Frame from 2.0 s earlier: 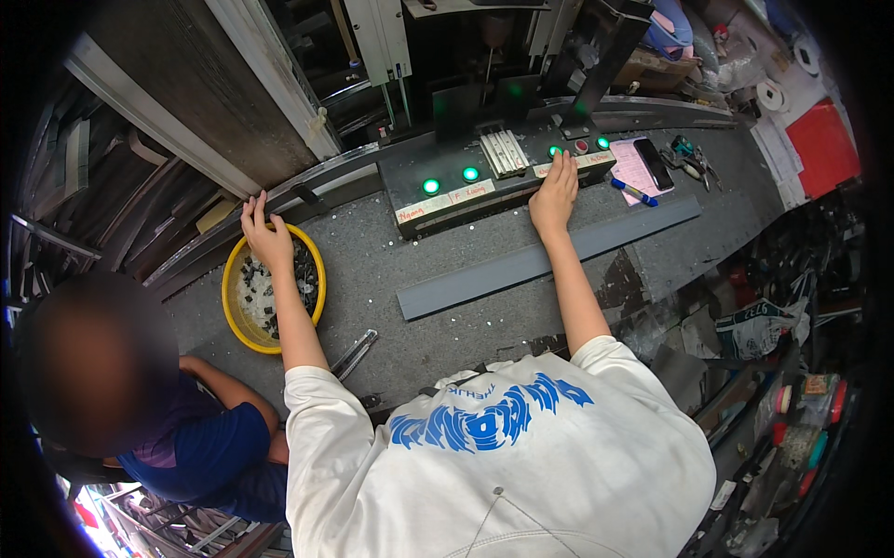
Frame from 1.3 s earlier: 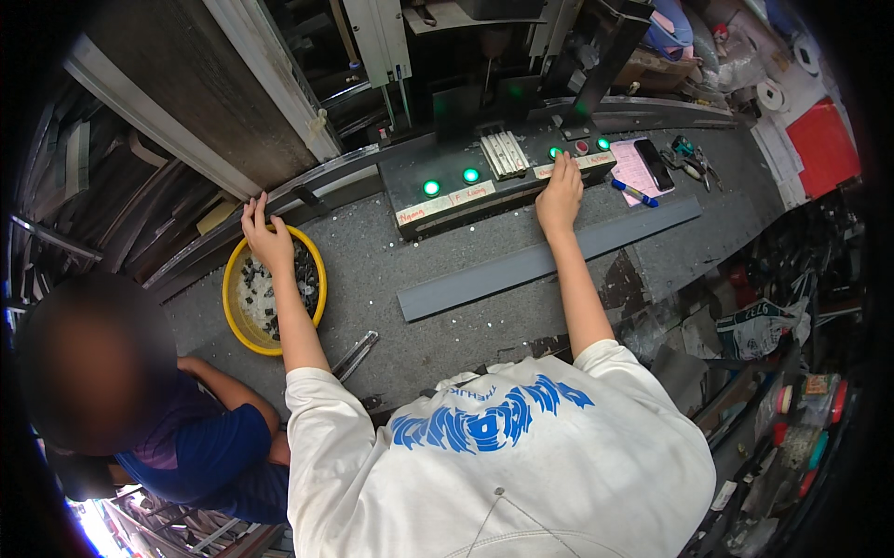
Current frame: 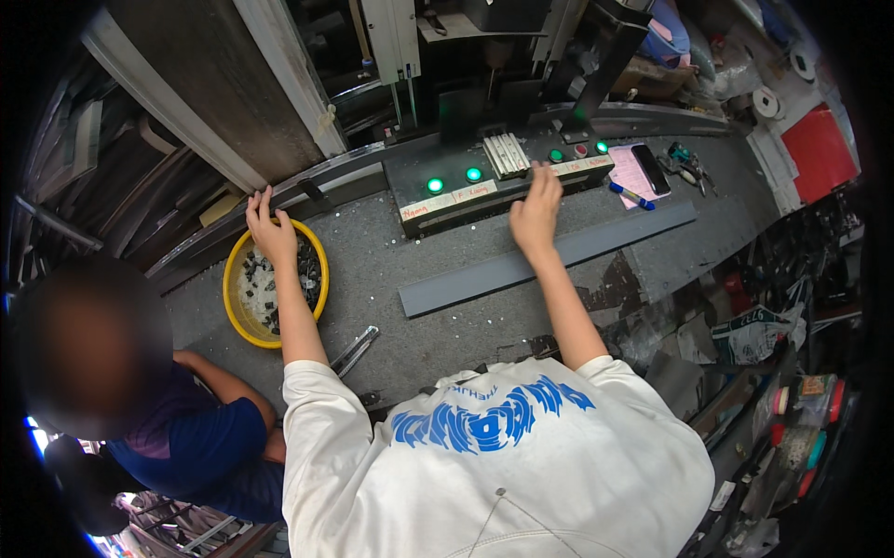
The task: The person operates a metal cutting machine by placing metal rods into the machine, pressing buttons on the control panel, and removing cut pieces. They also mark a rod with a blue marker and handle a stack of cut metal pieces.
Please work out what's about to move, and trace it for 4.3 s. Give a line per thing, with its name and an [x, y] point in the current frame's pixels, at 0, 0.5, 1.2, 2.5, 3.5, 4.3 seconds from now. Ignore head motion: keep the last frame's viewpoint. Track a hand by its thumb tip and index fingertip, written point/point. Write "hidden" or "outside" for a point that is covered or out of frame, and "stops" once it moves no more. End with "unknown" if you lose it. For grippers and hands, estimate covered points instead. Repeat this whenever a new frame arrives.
long shiny metal strip: [363, 149] [364, 152] [364, 152] [374, 152] [576, 125] [629, 122]
left hand: [276, 210]/[269, 187] [277, 211]/[270, 187] [277, 211]/[270, 188] [269, 217]/[263, 191] [547, 198]/[544, 172] [637, 147]/[641, 118]
right hand: [524, 201]/[537, 165] [474, 208]/[476, 172] [475, 208]/[478, 172] [492, 185]/[492, 166] [668, 120]/[664, 111] [702, 125]/[698, 116]

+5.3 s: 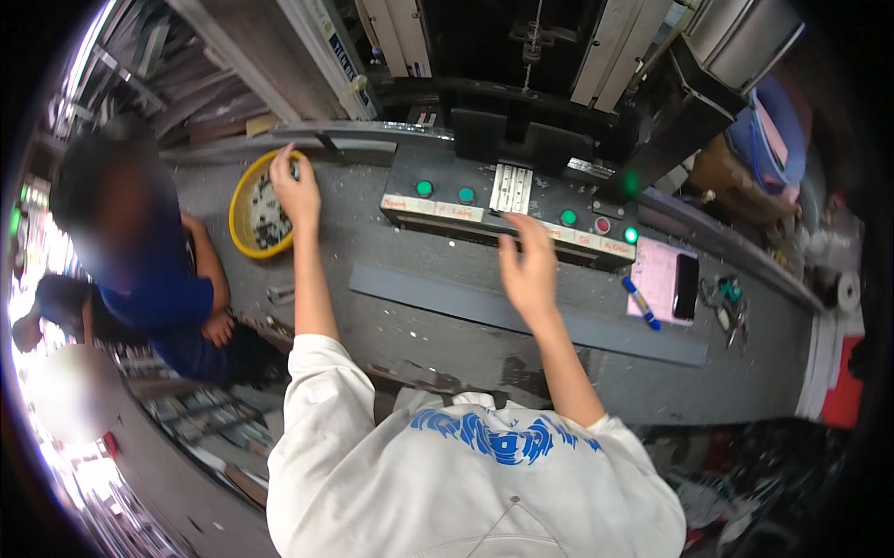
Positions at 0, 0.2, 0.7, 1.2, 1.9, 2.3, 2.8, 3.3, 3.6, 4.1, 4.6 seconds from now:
long shiny metal strip: [416, 131] [442, 135] [455, 135] [447, 129] [440, 134] [411, 131] [419, 118] [410, 126] stops
left hand: [313, 166]/[301, 151] [301, 124]/[280, 127] stops
right hand: [525, 240]/[533, 218] [422, 214]/[436, 189] [433, 215]/[443, 191] [467, 223]/[482, 194] [477, 226]/[480, 200] [568, 238]/[582, 218] [564, 241]/[580, 219] [562, 244]/[580, 219] [562, 244]/[580, 219] [562, 244]/[580, 219] [553, 245]/[583, 215]

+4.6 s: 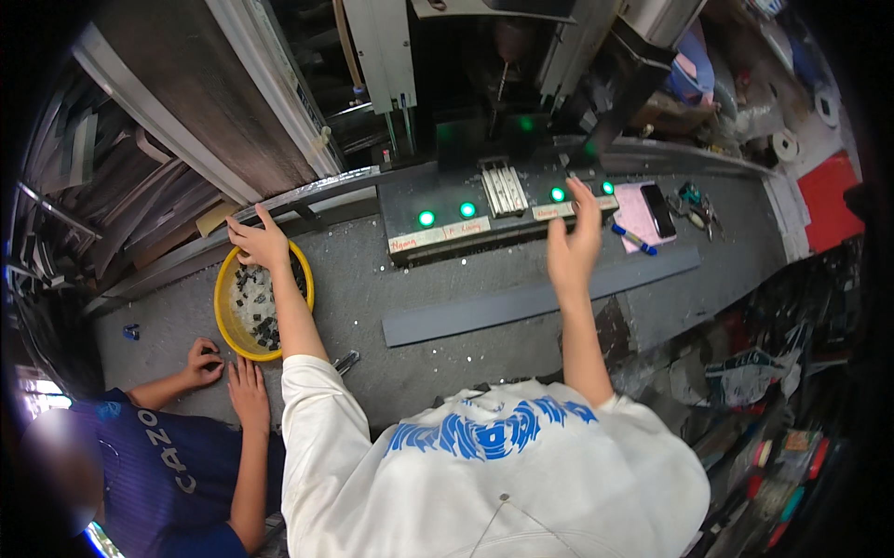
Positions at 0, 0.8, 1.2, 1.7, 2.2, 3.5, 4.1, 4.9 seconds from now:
right hand: [569, 220]/[583, 185] outside outside [590, 184]/[592, 170] [558, 210]/[567, 191] [485, 233]/[485, 205] [467, 240]/[470, 209] [467, 238]/[470, 209]

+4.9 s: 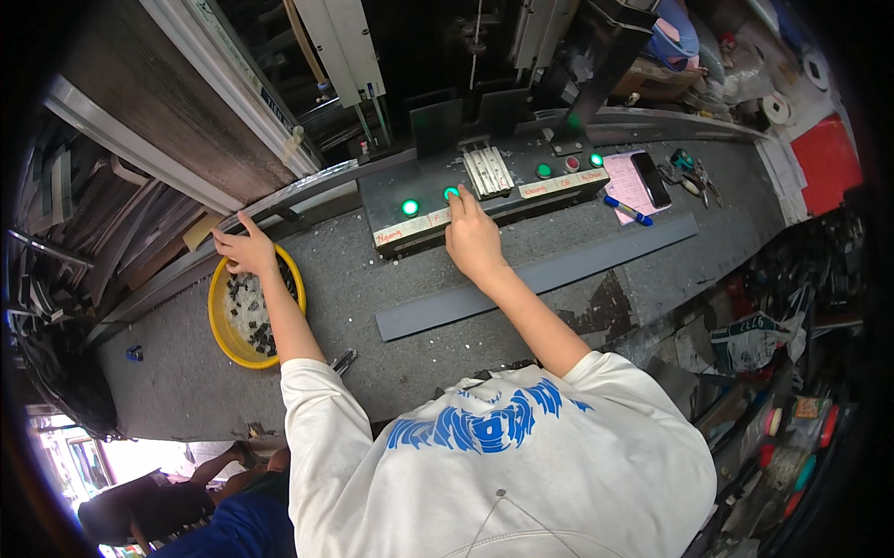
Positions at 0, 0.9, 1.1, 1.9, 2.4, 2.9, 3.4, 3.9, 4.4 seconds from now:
long shiny metal strip: [349, 166] [330, 172] [321, 176] [669, 138] [640, 146] [604, 117] [622, 111] [610, 112] [556, 114]
left hand: [241, 211]/[210, 229] [230, 216]/[205, 232] [221, 218]/[198, 236] [597, 148]/[602, 122] [614, 145]/[634, 130] [663, 124]/[667, 112] [408, 165]/[392, 158] [389, 155]/[389, 159] [392, 149]/[394, 155]
right hand: [455, 223]/[455, 193] [445, 229]/[444, 196] [591, 173]/[602, 152] [697, 139]/[706, 155] [732, 175]/[731, 178] [684, 124]/[672, 130] [681, 105]/[702, 135] [676, 98]/[701, 124] [674, 96]/[701, 121]

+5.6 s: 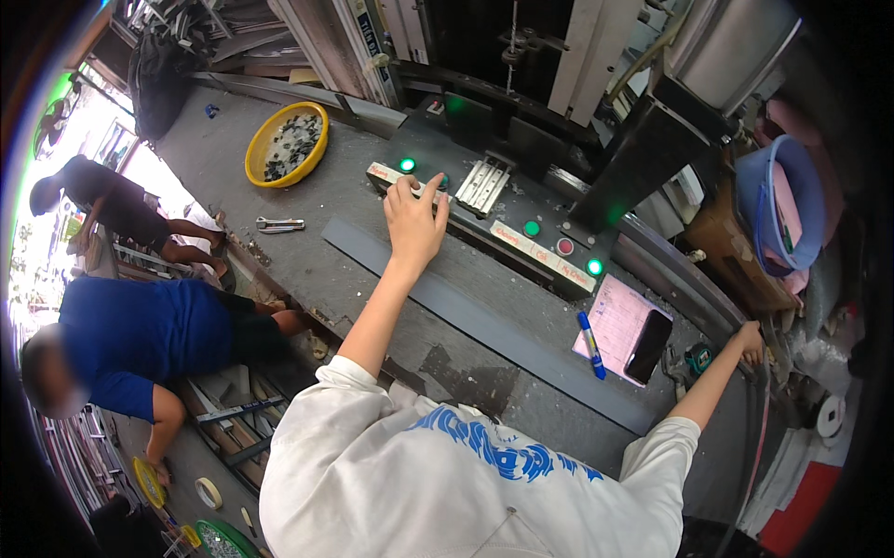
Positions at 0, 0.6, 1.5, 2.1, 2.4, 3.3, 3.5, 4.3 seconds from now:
left hand: [443, 198]/[436, 178] [500, 221]/[496, 198] [537, 250]/[527, 219] [535, 249]/[527, 217] [536, 250]/[526, 219] [515, 230]/[515, 203] [492, 228]/[493, 205] [488, 237]/[486, 207]

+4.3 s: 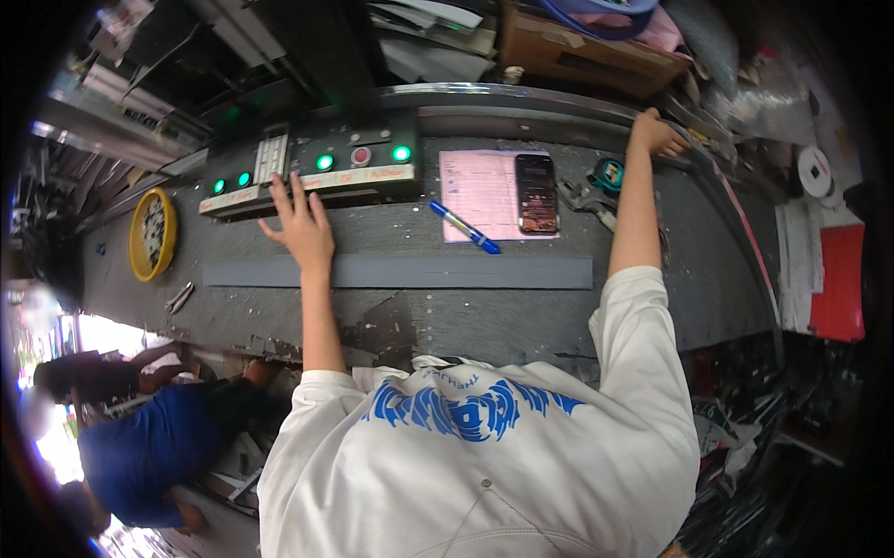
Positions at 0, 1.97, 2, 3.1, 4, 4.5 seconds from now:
long shiny metal strip: [587, 103] [573, 103] stops
left hand: [313, 195]/[294, 173] [345, 179]/[326, 163] [343, 178]/[325, 162] [363, 197]/[325, 166] [257, 190]/[242, 180] [260, 191]/[244, 178]

